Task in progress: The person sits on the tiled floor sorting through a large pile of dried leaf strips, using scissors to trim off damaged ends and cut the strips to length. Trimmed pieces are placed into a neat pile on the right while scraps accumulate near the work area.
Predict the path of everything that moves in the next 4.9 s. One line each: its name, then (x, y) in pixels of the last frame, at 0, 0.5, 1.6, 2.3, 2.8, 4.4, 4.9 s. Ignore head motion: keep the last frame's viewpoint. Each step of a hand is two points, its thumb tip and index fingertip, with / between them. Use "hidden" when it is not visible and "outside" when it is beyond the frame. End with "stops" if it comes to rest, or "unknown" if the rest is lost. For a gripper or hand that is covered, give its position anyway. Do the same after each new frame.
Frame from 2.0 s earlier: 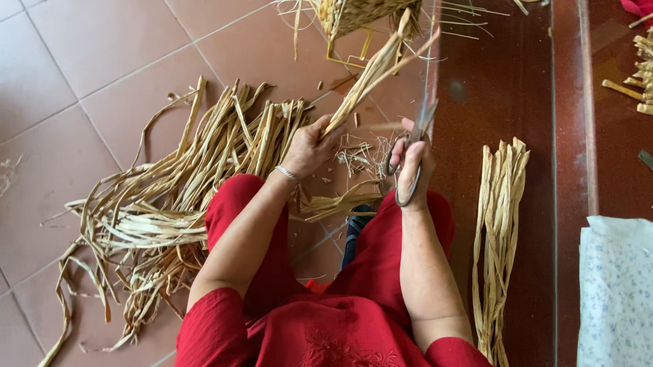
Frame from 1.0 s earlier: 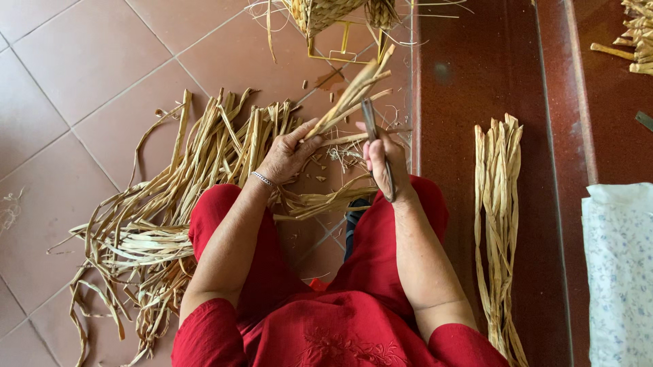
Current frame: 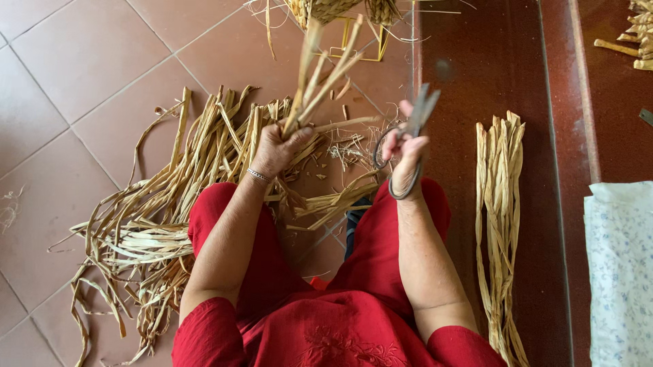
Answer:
metal scissors: (412, 133) (384, 141) (399, 140) (362, 150) (374, 137) outside outside
bunch of dried leaf strips: (288, 131) (276, 131) (289, 146) (310, 139) (317, 133) (533, 255) (472, 270)
left hand: (308, 133)/(310, 130) (300, 125)/(299, 127) (303, 151)/(305, 155) (295, 107)/(326, 104) (323, 143)/(317, 112) unknown
right hand: (426, 138)/(401, 107) (380, 135)/(370, 122) (404, 133)/(380, 133) (335, 144)/(342, 139) (355, 134)/(357, 131) outside/(609, 365) outside

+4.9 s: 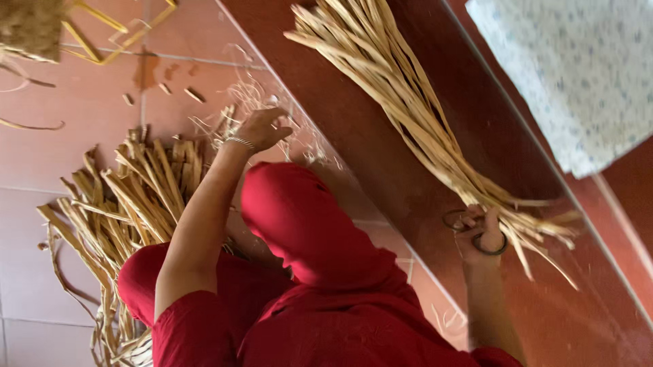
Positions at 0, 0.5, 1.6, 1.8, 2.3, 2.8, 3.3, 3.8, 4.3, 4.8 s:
metal scissors: (477, 230) (430, 238) (373, 73) (275, 25) (169, 119) (171, 33) (139, 84) (149, 113) (161, 148) (160, 153)
bunch of dried leaf strips: hidden hidden hidden (135, 208) (145, 195) (187, 150) (167, 186) (176, 194) (147, 192) (158, 193)
left hand: (291, 131)/(286, 115) (273, 156)/(271, 141) (164, 197)/(162, 205) (163, 200)/(166, 204) (163, 192)/(159, 192) (203, 170)/(200, 168) (152, 139)/(149, 132) (156, 150)/(152, 149) (98, 150)/(102, 140) (109, 145)/(120, 140)
right hand: (496, 209)/(482, 210) (421, 213)/(415, 205) (369, 80)/(366, 78) (295, 23)/(277, 44) (149, 101)/(159, 122) (146, 62)/(149, 31) (127, 108)/(124, 99) (142, 138)/(133, 116) (128, 159)/(131, 140) (135, 157)/(144, 149)

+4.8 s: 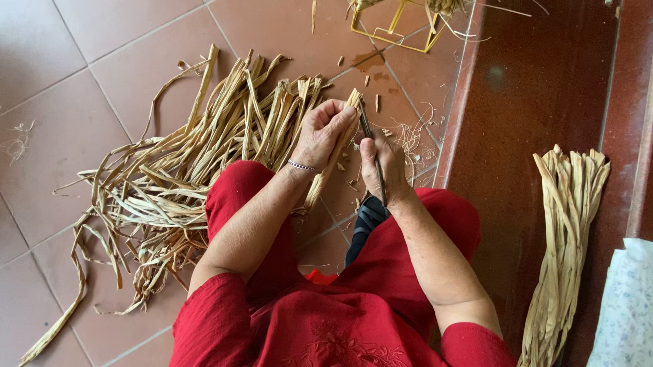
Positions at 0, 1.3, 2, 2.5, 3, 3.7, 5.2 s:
metal scissors: (371, 148) (402, 128) (402, 130) (431, 111) (377, 130) (368, 140) (392, 126)
bunch of dried leaf strips: (329, 158) (308, 161) (275, 147) (311, 196) (326, 162) (324, 160) (270, 169)
left hand: (350, 111)/(353, 113) (310, 102)/(312, 104) (293, 155)/(285, 150) (340, 173)/(341, 171) (354, 116)/(353, 110) (348, 108)/(351, 108) (269, 150)/(265, 154)
right hand: (365, 137)/(359, 133) (412, 113)/(383, 128) (409, 113)/(385, 125) (406, 101)/(410, 98) (350, 132)/(356, 122) (363, 128)/(360, 136) (395, 112)/(378, 129)

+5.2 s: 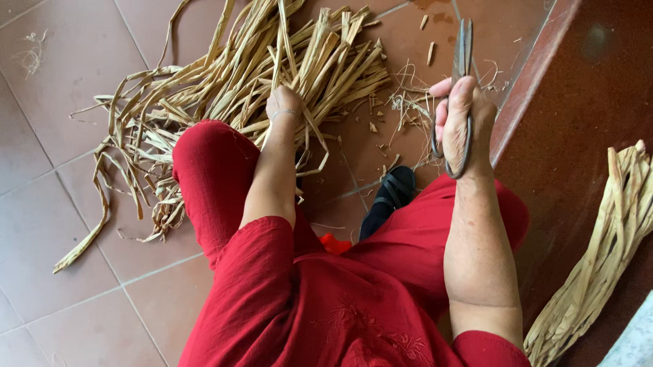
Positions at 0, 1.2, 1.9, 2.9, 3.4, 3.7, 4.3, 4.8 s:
metal scissors: (458, 97) (474, 85) (422, 111) (466, 101) (450, 95) (459, 81) (472, 83) (434, 93)
bunch of dried leaf strips: (296, 117) (359, 130) (347, 127) (287, 102) (293, 115) (330, 130) (357, 143) (373, 114)
left hand: (296, 95)/(292, 99) (403, 98)/(396, 89) (397, 76)/(390, 83) (292, 28)/(280, 29) (295, 82)/(285, 89) (352, 75)/(356, 66) (400, 104)/(402, 84) (402, 56)/(405, 55)
right hand: (469, 81)/(437, 96) (426, 91)/(447, 73) (415, 102)/(403, 88) (488, 82)/(443, 92) (457, 76)/(430, 90) (430, 76)/(438, 74) (428, 83)/(448, 68) (403, 100)/(412, 86)

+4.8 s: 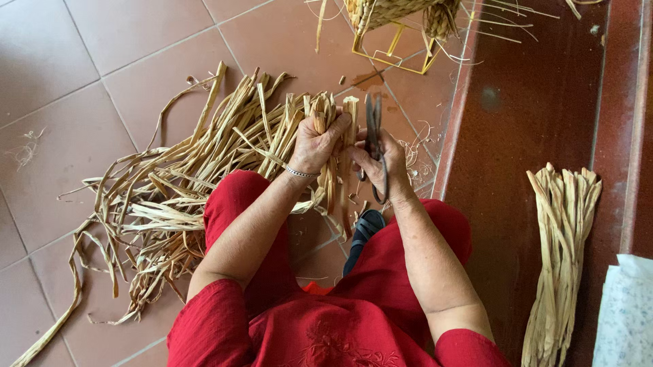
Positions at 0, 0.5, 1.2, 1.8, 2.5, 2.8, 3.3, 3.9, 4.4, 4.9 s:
metal scissors: (373, 143) (368, 155) (368, 153) (395, 140) (390, 143) (380, 147) (380, 151) (374, 147) (401, 138) (390, 139)
bunch of dried leaf strips: (331, 163) (327, 174) (325, 176) (264, 172) (285, 172) (309, 162) (322, 176) (324, 176) (271, 176) (279, 188)
left hand: (345, 119)/(348, 119) (349, 124)/(347, 132) (345, 133)/(344, 141) (248, 102)/(242, 106) (271, 115)/(271, 118) (322, 105)/(322, 106) (357, 124)/(351, 132) (355, 129)/(354, 132) (259, 121)/(258, 128) (285, 153)/(281, 157)
right hand: (352, 150)/(357, 140) (361, 147)/(357, 142) (366, 144)/(360, 152) (408, 126)/(381, 141) (393, 130)/(374, 143) (374, 133)/(365, 144) (375, 139)/(365, 143) (373, 138)/(368, 148) (415, 123)/(386, 136) (397, 125)/(376, 139)

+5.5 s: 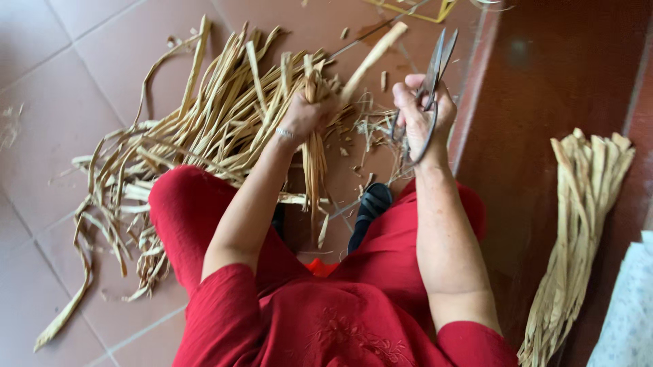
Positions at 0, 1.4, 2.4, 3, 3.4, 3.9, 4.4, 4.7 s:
metal scissors: (428, 100) (396, 108) (370, 125) (367, 127) (367, 126) (377, 115) (370, 114) (383, 116)
bunch of dried leaf strips: (313, 151) (334, 147) (326, 145) (323, 147) (322, 149) (329, 147) (340, 143) (355, 147)
left hand: (335, 102)/(332, 107) (357, 93)/(358, 88) (344, 84)/(339, 83) (346, 92)/(337, 93) (349, 95)/(341, 99) (349, 92)/(347, 90) (360, 93)/(354, 81) (367, 128)/(361, 57)
right hand: (400, 86)/(409, 83) (364, 112)/(376, 96) (363, 123)/(360, 113) (360, 121)/(364, 122) (359, 123)/(360, 117) (352, 116)/(359, 114) (342, 129)/(353, 109) (350, 125)/(361, 109)

